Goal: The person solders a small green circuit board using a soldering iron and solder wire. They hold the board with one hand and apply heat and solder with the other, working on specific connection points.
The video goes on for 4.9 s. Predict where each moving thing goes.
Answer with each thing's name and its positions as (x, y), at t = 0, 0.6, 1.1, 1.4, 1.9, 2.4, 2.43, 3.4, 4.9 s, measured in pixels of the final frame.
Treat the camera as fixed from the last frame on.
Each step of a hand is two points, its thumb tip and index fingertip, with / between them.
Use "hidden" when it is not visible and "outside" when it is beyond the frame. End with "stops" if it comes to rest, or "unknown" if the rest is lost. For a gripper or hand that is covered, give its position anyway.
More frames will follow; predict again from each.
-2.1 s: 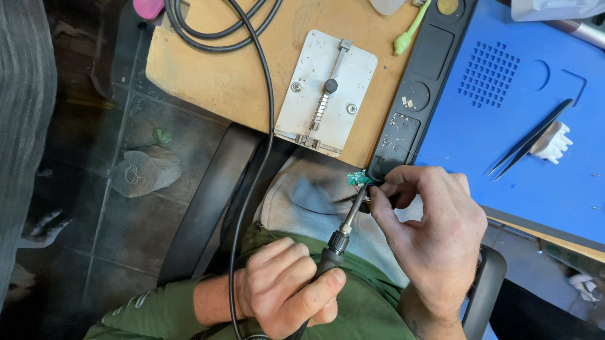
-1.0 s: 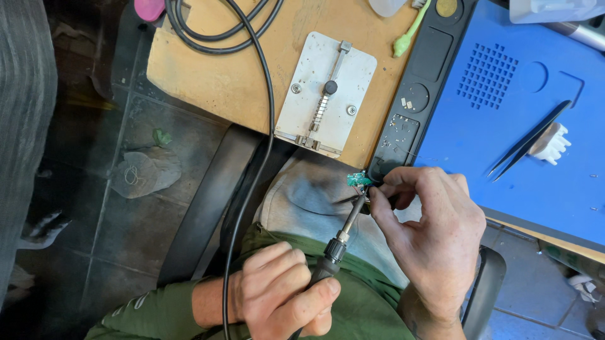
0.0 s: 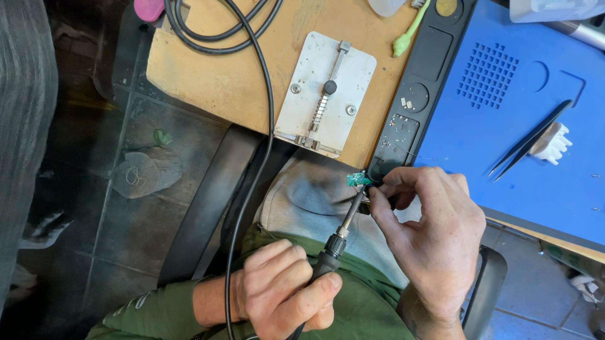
left hand: (320, 301)/(333, 279) (322, 296)/(334, 276) (323, 299)/(335, 276) (322, 298)/(335, 276) (324, 295)/(336, 275) (325, 297)/(335, 275) (325, 297)/(335, 275) (310, 307)/(323, 290) (321, 299)/(334, 277)

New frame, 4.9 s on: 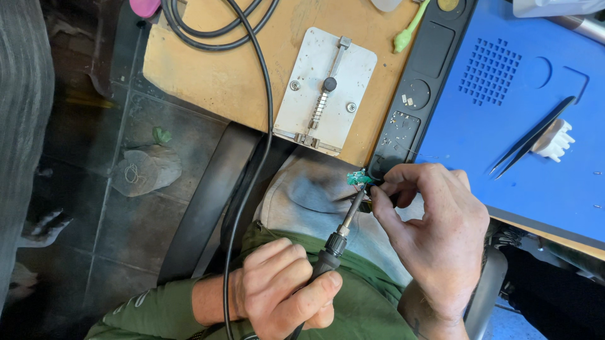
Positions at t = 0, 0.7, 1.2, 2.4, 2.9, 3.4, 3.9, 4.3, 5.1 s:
black soldering iron: (325, 264) (325, 263) (326, 263) (324, 266) (316, 270) (310, 269) (310, 270) (308, 272) (247, 197)
left hand: (321, 298)/(334, 276) (321, 296)/(334, 276) (320, 296)/(333, 276) (319, 303)/(332, 280) (313, 312)/(322, 288) (306, 302)/(314, 286) (305, 303)/(315, 287) (300, 298)/(311, 288) (233, 225)/(253, 188)
right hand: (379, 187)/(388, 192) (379, 188)/(388, 191) (379, 187)/(388, 191) (380, 188)/(387, 191) (380, 190)/(387, 191) (381, 195)/(396, 205) (377, 187)/(391, 199) (378, 202)/(403, 212) (423, 149)/(425, 153)

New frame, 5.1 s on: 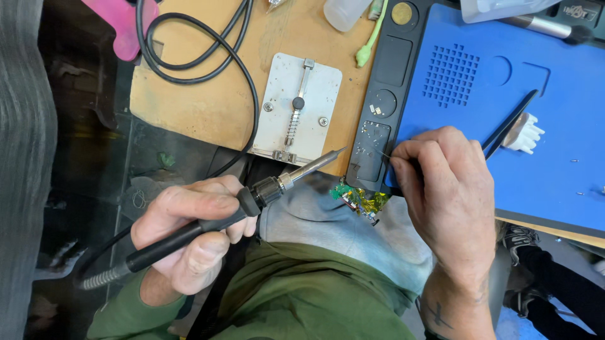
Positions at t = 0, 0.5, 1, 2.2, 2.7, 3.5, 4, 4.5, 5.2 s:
black soldering iron: (227, 213) (233, 184) (237, 193) (241, 196) stops
thin solder wire: (381, 154) (369, 199) (361, 193) (360, 191) stops
left hand: (214, 240)/(232, 205) (230, 194)/(253, 181) (246, 200)/(264, 191) (252, 205)/(268, 197) stops
right hand: (400, 152)/(402, 156) (377, 201)/(382, 203) (368, 199)/(375, 200) (368, 196)/(376, 200) (368, 199)/(377, 202) (367, 196)/(377, 201) (369, 192)/(376, 203) stops

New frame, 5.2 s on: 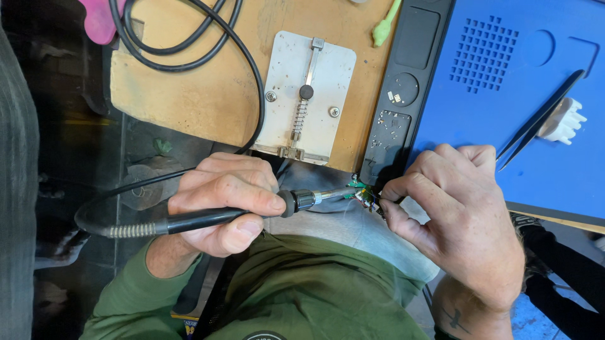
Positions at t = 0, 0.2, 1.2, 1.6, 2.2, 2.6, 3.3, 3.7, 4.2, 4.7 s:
black soldering iron: (244, 209) (244, 209) (244, 209) (244, 209) (240, 209) (244, 207) (242, 200) (247, 173) (248, 176) (247, 179)
left hand: (256, 217)/(276, 205) (257, 217)/(277, 206) (257, 217)/(278, 206) (257, 216)/(278, 205) (254, 215)/(275, 206) (259, 210)/(279, 203) (259, 207)/(281, 197) (261, 178)/(283, 170) (264, 181)/(285, 172) (263, 184)/(285, 174)
right hand: (385, 191)/(392, 202) (384, 191)/(392, 200) (381, 193)/(391, 198) (381, 189)/(390, 195) (381, 191)/(390, 196) (382, 187)/(389, 193) (383, 197)/(391, 202) (390, 209)/(396, 206) (391, 206)/(394, 202) (389, 202)/(394, 202)

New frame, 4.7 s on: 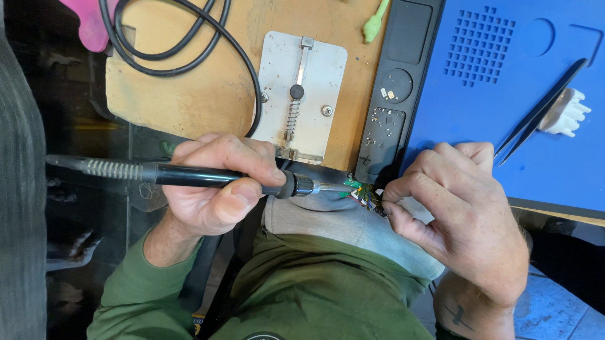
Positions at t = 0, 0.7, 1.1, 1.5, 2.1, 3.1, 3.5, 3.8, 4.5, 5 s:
right hand: (384, 200)/(390, 200) (385, 202)/(390, 201) (383, 199)/(390, 200) (384, 200)/(389, 200) (383, 200)/(388, 199) (382, 201)/(388, 197) (381, 198)/(388, 199) (380, 196)/(388, 200) (377, 183)/(386, 191) (377, 187)/(384, 194)

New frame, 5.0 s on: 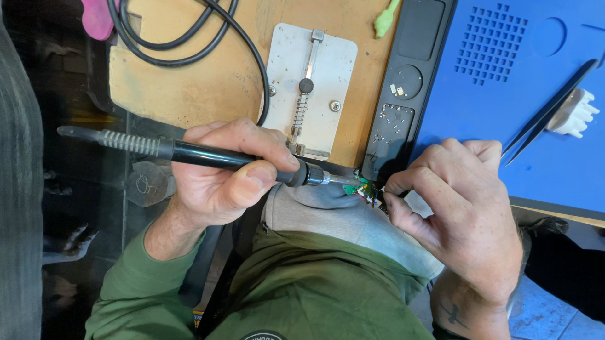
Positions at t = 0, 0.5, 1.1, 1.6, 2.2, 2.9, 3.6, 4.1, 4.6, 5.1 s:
right hand: (384, 185)/(392, 192) (385, 184)/(393, 191) (384, 186)/(392, 189) (384, 183)/(392, 187) (383, 183)/(392, 189) (382, 182)/(391, 189) (379, 180)/(389, 189) (378, 183)/(388, 188) (378, 185)/(387, 187) (426, 159)/(429, 180)

